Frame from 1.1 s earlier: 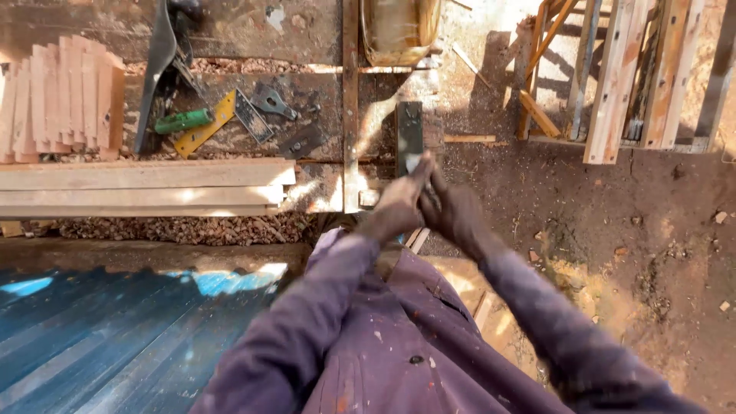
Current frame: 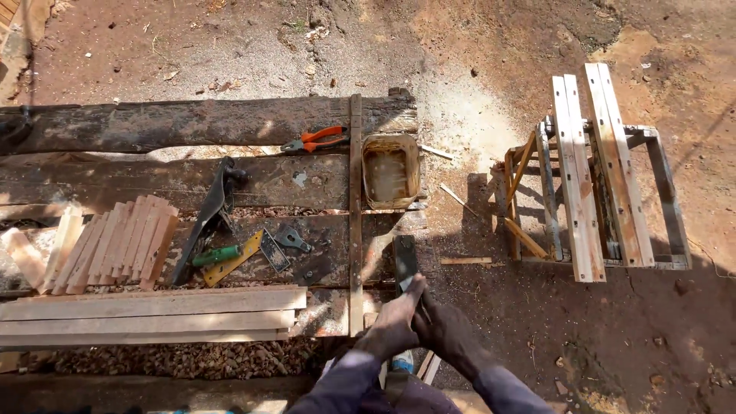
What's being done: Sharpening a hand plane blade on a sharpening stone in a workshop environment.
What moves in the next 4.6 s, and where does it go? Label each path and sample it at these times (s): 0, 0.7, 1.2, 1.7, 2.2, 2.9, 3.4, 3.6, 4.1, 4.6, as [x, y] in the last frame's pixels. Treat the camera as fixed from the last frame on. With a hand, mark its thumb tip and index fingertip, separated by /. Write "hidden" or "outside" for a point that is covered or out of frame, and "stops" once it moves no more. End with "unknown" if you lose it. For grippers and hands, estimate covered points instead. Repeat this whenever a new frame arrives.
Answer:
steel hand plane blade: [412, 291] [404, 320] [407, 319] [402, 307] [399, 288] [400, 319] [407, 317] [399, 280] [408, 295] [408, 302]
left hand: [420, 329]/[429, 276] [412, 351]/[420, 301] [407, 350]/[418, 299] [410, 350]/[416, 293] [403, 317]/[411, 273] [403, 353]/[412, 298] [416, 350]/[416, 300] [406, 316]/[412, 270] [410, 327]/[416, 288] [412, 334]/[421, 287]
right hand: [409, 315]/[418, 304] [407, 345]/[418, 319] [405, 343]/[416, 314] [400, 333]/[411, 304] [400, 316]/[409, 305] [404, 345]/[413, 316] [407, 344]/[414, 312] [399, 309]/[407, 284] [407, 320]/[416, 295] [409, 330]/[421, 303]

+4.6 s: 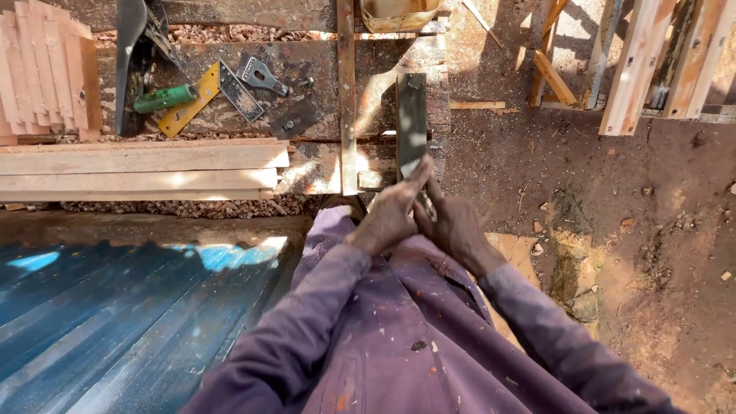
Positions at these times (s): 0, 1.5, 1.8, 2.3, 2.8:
steel hand plane blade: [414, 175] [426, 169] [429, 126] [425, 150] [422, 168]
left hand: [416, 210]/[432, 158] [427, 200]/[449, 146] [430, 172]/[445, 126] [422, 185]/[443, 142] [426, 206]/[439, 153]
right hand: [413, 207]/[429, 174] [419, 197]/[433, 170] [417, 161]/[432, 148] [420, 182]/[433, 150] [418, 199]/[431, 170]

